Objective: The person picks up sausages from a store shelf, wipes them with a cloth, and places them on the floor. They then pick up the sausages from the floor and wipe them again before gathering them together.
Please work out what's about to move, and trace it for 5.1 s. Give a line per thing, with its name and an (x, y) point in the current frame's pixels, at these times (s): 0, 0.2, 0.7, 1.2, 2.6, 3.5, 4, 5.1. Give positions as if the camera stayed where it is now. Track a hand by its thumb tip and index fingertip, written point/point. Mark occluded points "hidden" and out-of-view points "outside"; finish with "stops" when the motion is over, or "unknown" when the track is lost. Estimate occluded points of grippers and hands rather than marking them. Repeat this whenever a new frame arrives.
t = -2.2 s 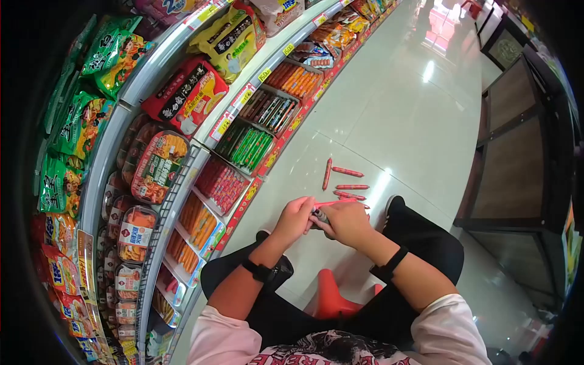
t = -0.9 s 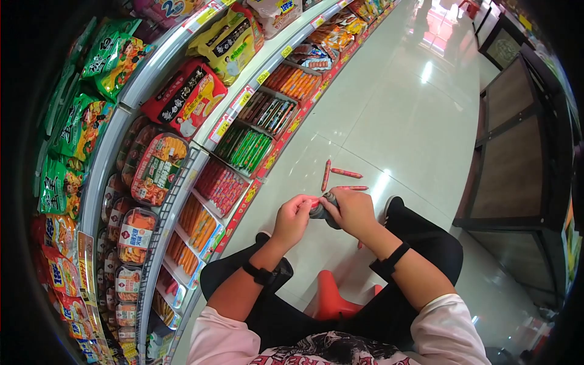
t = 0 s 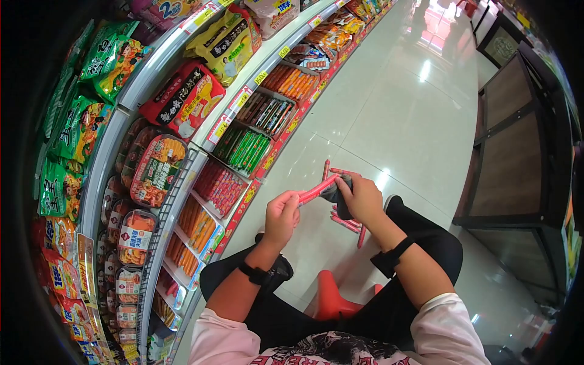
dark gray cloth: (339, 196) (340, 196) (346, 204) (339, 208) (327, 208) (334, 221) (332, 222) hidden
red wrapped sausage: (317, 191) (317, 191) (320, 195) (308, 194) (295, 204) (319, 224) (317, 225) hidden
left hand: (296, 195)/(307, 196) (297, 196)/(308, 195) (299, 197)/(312, 197) (285, 187)/(303, 189) (305, 205)/(296, 211) (324, 227)/(317, 226) (326, 226)/(320, 225) (219, 191)/(210, 181)
right hand: (337, 179)/(346, 181) (339, 178)/(343, 176) (343, 174)/(341, 183) (330, 185)/(339, 197) (328, 178)/(323, 189) (320, 198)/(328, 211) (315, 200)/(324, 214) (335, 261)/(343, 253)

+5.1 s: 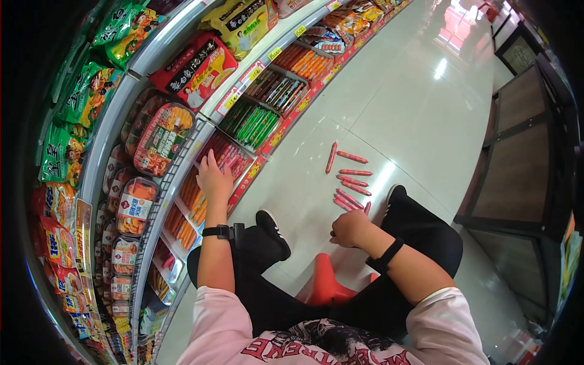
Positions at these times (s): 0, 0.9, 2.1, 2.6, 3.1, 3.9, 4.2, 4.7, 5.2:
dark gray cloth: hidden hidden (376, 242) (375, 238) (365, 236) (341, 229) (341, 230) (339, 231) (334, 216)
red wrapped sausage: (331, 157) (331, 157) (331, 157) (333, 155) (325, 178) (227, 166) (222, 171) (215, 170) (229, 159)
left hand: (223, 163)/(215, 152) (295, 209)/(291, 202) (333, 185)/(330, 173) (336, 179)/(331, 171) (322, 187)/(321, 184) (220, 167)/(216, 173) (214, 171)/(211, 176) (208, 168)/(205, 175) (228, 155)/(221, 156)
right hand: (334, 242)/(343, 236) (331, 249)/(338, 244) (352, 253)/(350, 253) (349, 249)/(350, 249) (337, 249)/(338, 250) (314, 247)/(317, 246) (313, 246)/(317, 246) (313, 248)/(316, 248) (307, 240)/(311, 237)

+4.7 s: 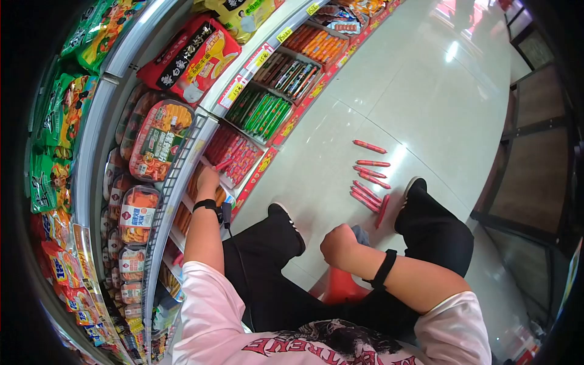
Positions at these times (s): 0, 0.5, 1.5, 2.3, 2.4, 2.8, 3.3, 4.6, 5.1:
dark gray cloth: (360, 235) (357, 223) (345, 184) (342, 164) (342, 161) (340, 175) (333, 177) (348, 161) (362, 155)
red wrapped sausage: (222, 166) (237, 156) (322, 180) (316, 189) (316, 186) (318, 212) (315, 209) (313, 203) (314, 199)
left hand: (214, 164)/(212, 171) (235, 151)/(227, 153) (326, 158)/(322, 143) (337, 164)/(333, 159) (335, 160)/(333, 155) (331, 158)/(334, 163) (321, 153)/(326, 161) (323, 154)/(322, 164) (333, 168)/(332, 159)
right hand: (332, 255)/(335, 254) (326, 247)/(331, 243) (354, 156)/(350, 155) (350, 150)/(343, 141) (352, 145)/(344, 131) (345, 152)/(350, 147) (330, 172)/(327, 166) (372, 134)/(358, 133) (361, 143)/(348, 134)

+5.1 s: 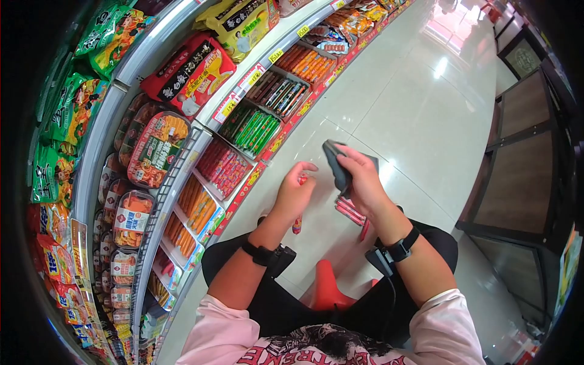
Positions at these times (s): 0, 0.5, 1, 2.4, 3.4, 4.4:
dark gray cloth: (341, 167) (303, 191) (302, 193) (305, 186) (299, 174) (300, 179)
left hand: (315, 179)/(315, 172) (338, 190)/(331, 176) (330, 199)/(326, 181) (329, 197)/(325, 186) (297, 157)/(306, 146) (307, 169)/(305, 153)
right hand: (340, 156)/(329, 148) (315, 178)/(310, 177) (313, 186)/(316, 178) (318, 184)/(328, 189) (318, 191)/(332, 200) (306, 194)/(313, 188)

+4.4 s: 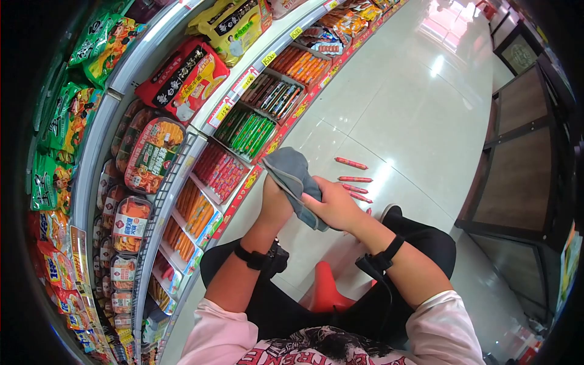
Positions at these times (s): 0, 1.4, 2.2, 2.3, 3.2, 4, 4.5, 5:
dark gray cloth: (295, 182) (281, 177) (296, 208) (293, 205) (303, 186) (303, 184) (327, 162) (314, 168)
left hand: (300, 172)/(299, 157) (248, 159)/(265, 156) (259, 158)/(271, 179) (259, 156)/(272, 174) (290, 171)/(309, 174) (275, 161)/(288, 159) (317, 182)/(318, 177) (319, 183)/(313, 168)
right hand: (301, 198)/(308, 190) (299, 203)/(308, 185) (292, 214)/(296, 233) (287, 218)/(297, 232) (309, 210)/(314, 194) (315, 175)/(309, 174) (340, 153)/(327, 164) (329, 173)/(326, 171)

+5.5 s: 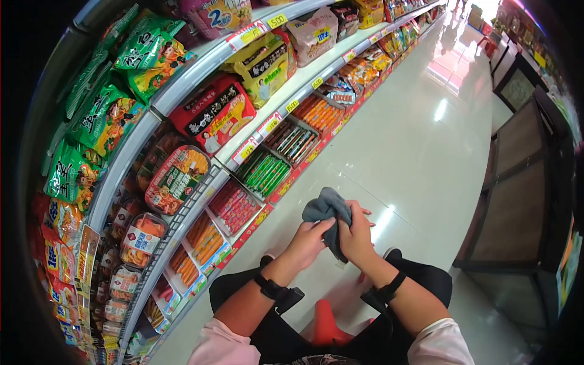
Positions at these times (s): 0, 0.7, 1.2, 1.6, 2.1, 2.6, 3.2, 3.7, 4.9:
dark gray cloth: (328, 216) (364, 212) (331, 225) (331, 223) (343, 223) (381, 231) (374, 239) (325, 256) (316, 210)
red wrapped sausage: hidden (326, 234) (266, 233) hidden hidden hidden hidden hidden hidden
red wrapped sausage: hidden (350, 257) (350, 257) (350, 257) (350, 257) (350, 257) (332, 264) hidden (314, 224)
left hand: (331, 219)/(334, 210) (325, 231)/(321, 235) (269, 236)/(266, 234) (239, 211)/(235, 204) (304, 259)/(306, 253) (345, 266)/(345, 254) (344, 275)/(342, 272) (312, 259)/(313, 253) (318, 228)/(313, 238)
right hand: (341, 216)/(340, 205) (378, 194)/(371, 191) (339, 204)/(335, 203) (337, 203)/(331, 204) (355, 203)/(348, 203) (394, 216)/(383, 217) (387, 226)/(375, 228) (333, 241)/(322, 243) (331, 193)/(317, 197)

